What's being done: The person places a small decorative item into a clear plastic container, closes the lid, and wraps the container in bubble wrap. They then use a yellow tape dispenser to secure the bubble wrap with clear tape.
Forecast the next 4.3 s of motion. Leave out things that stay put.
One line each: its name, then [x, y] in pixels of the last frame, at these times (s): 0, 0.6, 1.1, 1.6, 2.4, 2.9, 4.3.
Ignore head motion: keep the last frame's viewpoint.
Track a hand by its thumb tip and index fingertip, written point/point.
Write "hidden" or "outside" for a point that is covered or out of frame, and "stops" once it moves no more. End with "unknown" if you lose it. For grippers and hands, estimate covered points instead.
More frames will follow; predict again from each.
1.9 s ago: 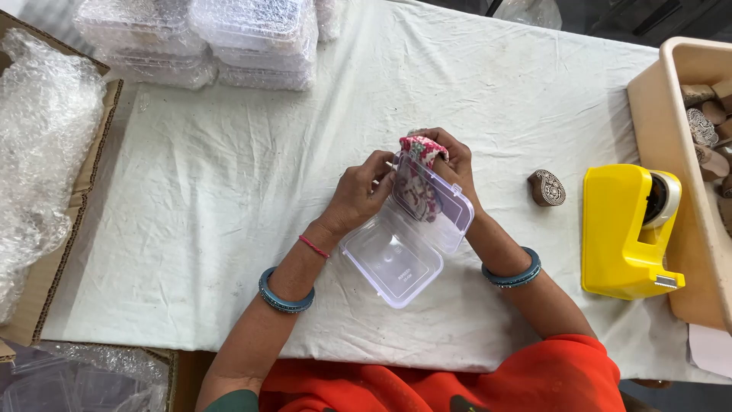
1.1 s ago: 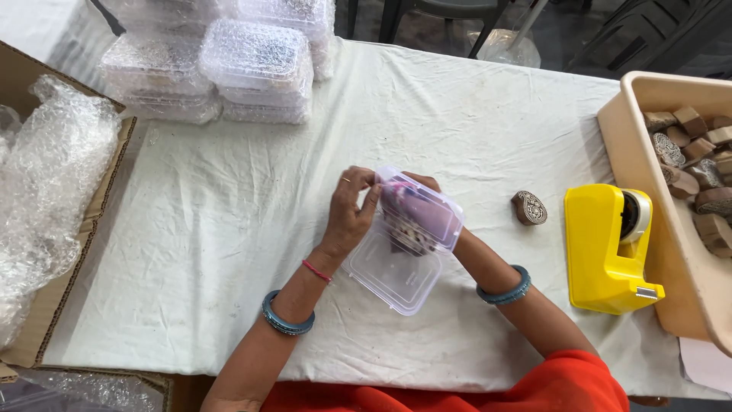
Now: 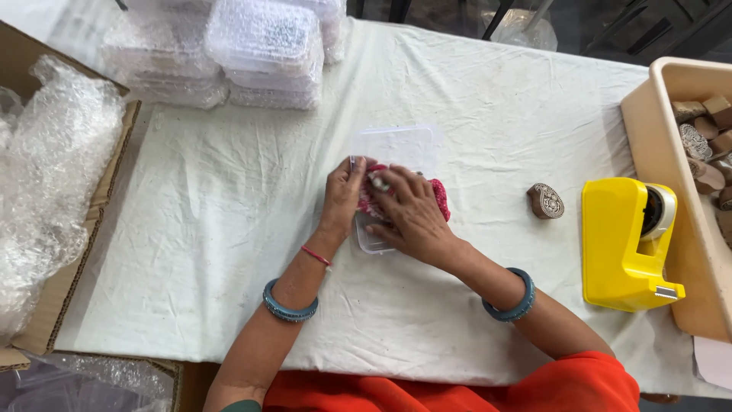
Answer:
clear plastic hinged container: [396, 183] [401, 192] [398, 199] [394, 190] [396, 179] [397, 183] [390, 186]
pink floral cloth: [403, 192] [393, 161] [415, 189] [395, 199] [376, 208] [414, 197] [417, 209]
left hand: [361, 159]/[376, 165] [379, 170]/[388, 169] [376, 165]/[384, 156] [366, 164]/[378, 150] [357, 166]/[373, 161] [381, 177]/[380, 168] [346, 156]/[365, 166]
right hand: [378, 219]/[376, 185] [395, 173]/[405, 141] [422, 196]/[428, 179] [391, 206]/[399, 198] [372, 229]/[369, 214] [412, 216]/[414, 203] [442, 170]/[419, 170]

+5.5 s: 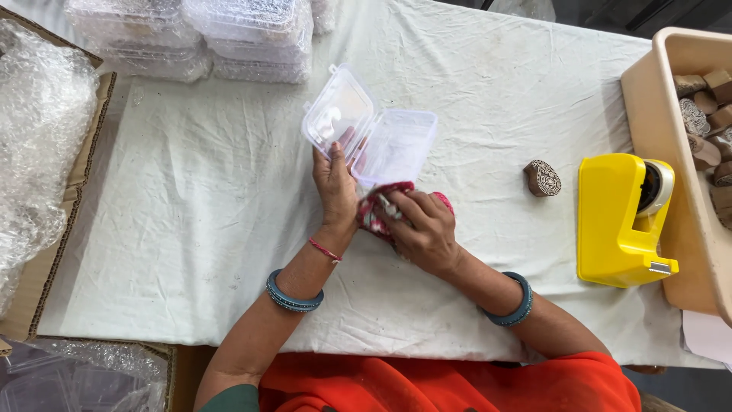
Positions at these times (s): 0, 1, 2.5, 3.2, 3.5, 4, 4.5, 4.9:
clear plastic hinged container: [368, 135] [411, 134] [418, 210] [424, 170] [432, 152] [451, 144] stops
pink floral cloth: [389, 208] [401, 182] [419, 193] [491, 246] stops
carved wooden stamp block: [542, 179] [542, 179] [542, 179] [542, 179] [542, 179] [511, 163] [441, 164] [447, 161]
left hand: [336, 145]/[331, 123] [377, 152]/[385, 139] [397, 163]/[406, 143] [392, 127]/[393, 104] [404, 121]/[396, 88] [427, 202]/[416, 131] [424, 204]/[415, 128] [423, 202]/[412, 124]
right hand: [390, 228]/[376, 212] [439, 146]/[409, 137] [421, 145]/[409, 138] [501, 238]/[497, 211] [554, 196]/[565, 169] [500, 183]/[516, 148] [429, 185]/[453, 153] [511, 151]/[534, 132]

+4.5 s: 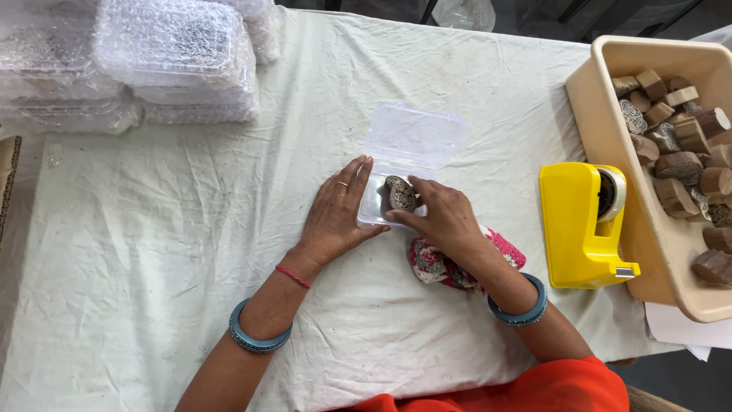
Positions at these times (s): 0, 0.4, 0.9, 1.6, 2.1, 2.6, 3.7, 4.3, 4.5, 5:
clear plastic hinged container: [406, 172] [406, 172] [404, 191] [402, 194] [402, 199] [403, 196] [401, 194] [396, 186] [398, 188] [392, 189]
pink floral cloth: [457, 261] [457, 261] [457, 261] [461, 273] [564, 250] [556, 247] [556, 247] [556, 247] [556, 247] [503, 219]
left hand: [389, 234]/[369, 158] [387, 232]/[365, 157] [389, 232]/[350, 143] [385, 229]/[376, 168] [386, 232]/[378, 171] [377, 237]/[380, 177] [373, 228]/[378, 180] [375, 228]/[354, 150] [376, 230]/[357, 152] [374, 232]/[352, 148]
right hand: [391, 215]/[411, 178] [467, 171]/[487, 149] [454, 189]/[445, 184] [439, 262]/[467, 198] [459, 231]/[475, 184] [417, 236]/[428, 172] [413, 231]/[429, 176] [418, 222]/[437, 164] [454, 223]/[462, 187] [507, 225]/[502, 202]

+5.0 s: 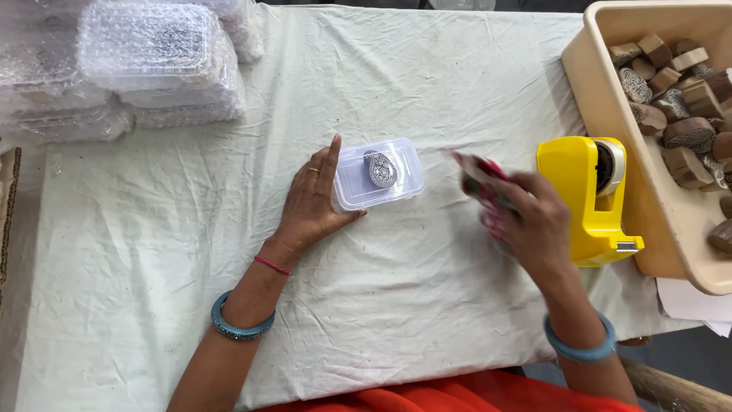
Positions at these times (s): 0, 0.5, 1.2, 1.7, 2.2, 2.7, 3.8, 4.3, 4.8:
clear plastic hinged container: [377, 174] [381, 170] [381, 175] [387, 185] [390, 192] [374, 171] [360, 167] [364, 170] [365, 173]
pink floral cloth: [492, 197] [386, 176] [427, 213] [454, 205] [457, 221] [503, 189] stops
carved wooden stamp block: [381, 169] [381, 169] [381, 169] [390, 184] [395, 193] [387, 171] stops
left hand: [366, 219]/[336, 136] [366, 209]/[328, 133] [360, 215]/[339, 142] [368, 228]/[351, 152] [366, 229]/[351, 158] [360, 208]/[328, 142] outside outside unknown
right hand: [499, 204]/[493, 180] [369, 201]/[357, 184] [417, 150]/[406, 146] [453, 150]/[447, 132] [417, 171]/[413, 159] [389, 204]/[378, 149] [365, 198]/[361, 152] [369, 200]/[365, 154] [369, 201]/[366, 157]

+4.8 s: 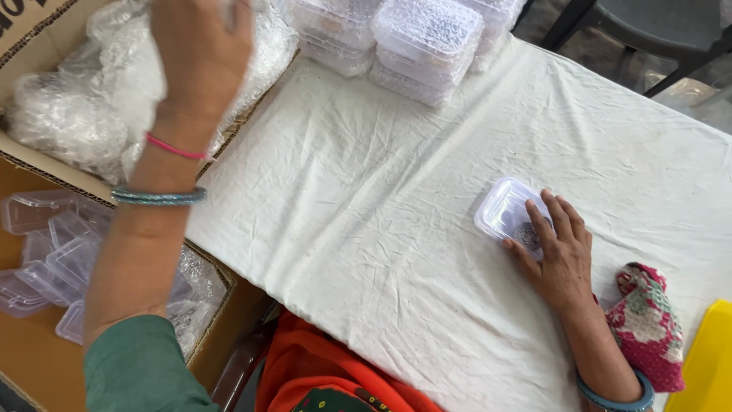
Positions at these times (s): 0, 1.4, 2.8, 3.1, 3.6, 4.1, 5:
clear plastic hinged container: [515, 217] [543, 215] stops
bubble wrap sheet: hidden [305, 85] [555, 268] [521, 252] [523, 247] [521, 250] [519, 255]
small red tape scrap: hidden hidden hidden [570, 266] [556, 251] [559, 255] [555, 258]
right hand: [506, 242]/[531, 203] [383, 109]/[377, 90] [618, 261]/[606, 261] [599, 257]/[594, 250] [592, 264]/[606, 264] [552, 263]/[568, 251] [558, 262]/[567, 259]

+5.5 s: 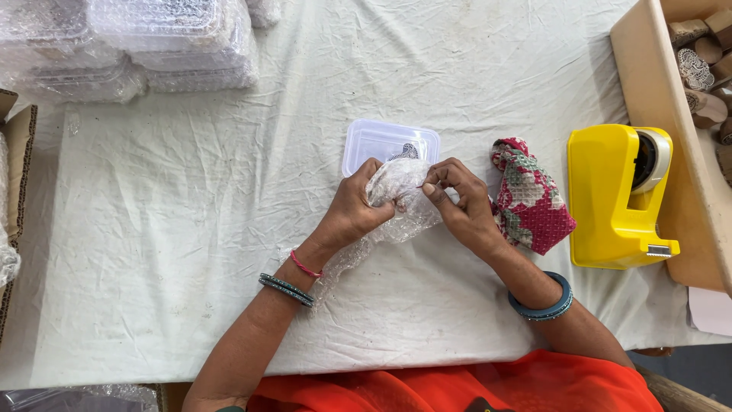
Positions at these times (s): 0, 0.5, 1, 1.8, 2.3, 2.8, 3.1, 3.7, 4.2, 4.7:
bubble wrap sheet: [391, 204] [397, 200] [398, 190] [390, 192] [385, 175] [405, 180] [404, 215] [417, 225] [396, 236] [396, 193]
small red tape scrap: [428, 187] [471, 160] outside hidden hidden hidden hidden hidden hidden hidden
left hand: [394, 202]/[393, 181] [397, 198]/[397, 164] [396, 191]/[399, 167] [393, 191]/[396, 162] [380, 164]/[380, 152] [392, 157]/[391, 143] [331, 129]/[335, 131] [286, 131]/[266, 93] [381, 120]/[374, 132] [334, 109]/[317, 122]
right hand: [424, 187]/[427, 188] [488, 160]/[488, 155] [729, 388]/[726, 382] outside [493, 162]/[453, 163] [464, 168]/[459, 160] [495, 148]/[491, 145] [460, 126]/[452, 123] [410, 171]/[413, 152] [466, 145]/[469, 139]

